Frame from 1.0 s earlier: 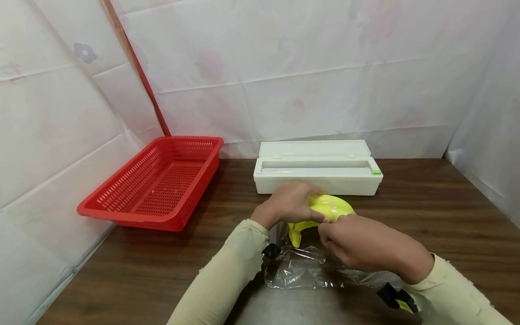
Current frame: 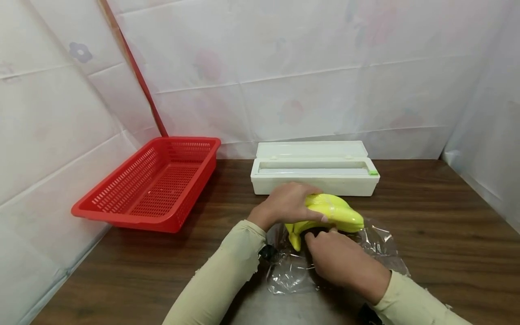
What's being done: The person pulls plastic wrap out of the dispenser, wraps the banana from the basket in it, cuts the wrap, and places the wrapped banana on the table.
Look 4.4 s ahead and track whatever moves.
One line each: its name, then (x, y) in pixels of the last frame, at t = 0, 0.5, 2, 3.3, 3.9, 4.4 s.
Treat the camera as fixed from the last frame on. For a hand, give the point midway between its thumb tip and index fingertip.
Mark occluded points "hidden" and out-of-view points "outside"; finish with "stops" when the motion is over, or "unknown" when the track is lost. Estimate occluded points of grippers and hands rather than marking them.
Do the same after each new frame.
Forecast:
clear plastic wrap sheet: (310, 260) (304, 263) (321, 261) (331, 252) (326, 250) (325, 245)
right hand: (310, 251) (307, 260) (328, 250) (369, 235) (369, 226) (366, 219)

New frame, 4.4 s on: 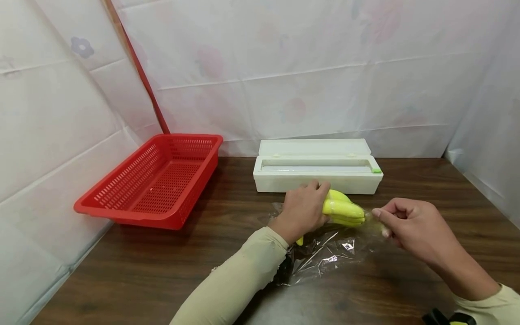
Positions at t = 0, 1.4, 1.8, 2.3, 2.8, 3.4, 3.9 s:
clear plastic wrap sheet: (329, 244) (322, 244) (322, 244) (322, 245) (321, 244) (314, 245) (296, 223)
left hand: (322, 208) (325, 208) (324, 209) (324, 209) (324, 208) (325, 201) (333, 256)
right hand: (371, 217) (333, 204) (336, 207) (332, 211) stops

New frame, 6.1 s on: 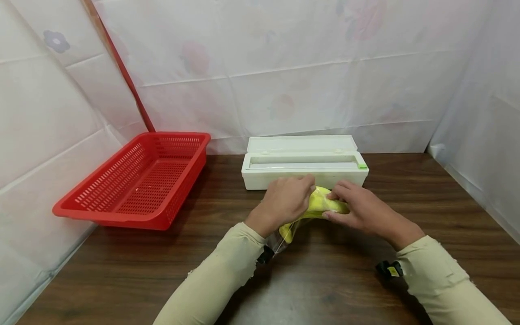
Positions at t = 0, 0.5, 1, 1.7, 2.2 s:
clear plastic wrap sheet: (306, 212) (301, 214) (300, 214) (294, 211) (294, 210)
left hand: (305, 191) (308, 188) (309, 190) (275, 189) (282, 187)

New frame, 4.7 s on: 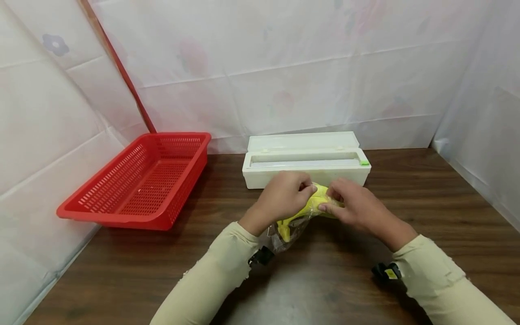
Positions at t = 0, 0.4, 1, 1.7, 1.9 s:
left hand: (306, 193) (302, 195) (309, 195) (299, 183) (296, 186)
right hand: (320, 205) (319, 206) (311, 198) (311, 205) (311, 205)

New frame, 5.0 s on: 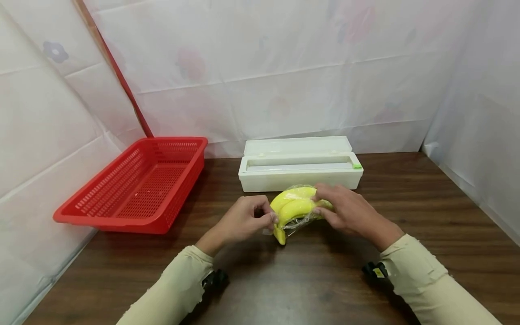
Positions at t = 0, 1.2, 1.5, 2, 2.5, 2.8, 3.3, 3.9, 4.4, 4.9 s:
left hand: (267, 220) (262, 200) (264, 196) (268, 193) stops

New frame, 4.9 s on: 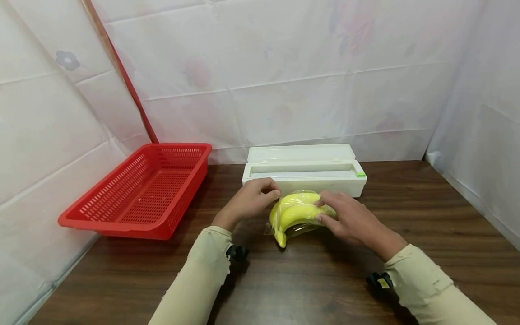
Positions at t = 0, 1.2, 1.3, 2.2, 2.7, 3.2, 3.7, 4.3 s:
left hand: (274, 196) (289, 208) (289, 207) (291, 190) stops

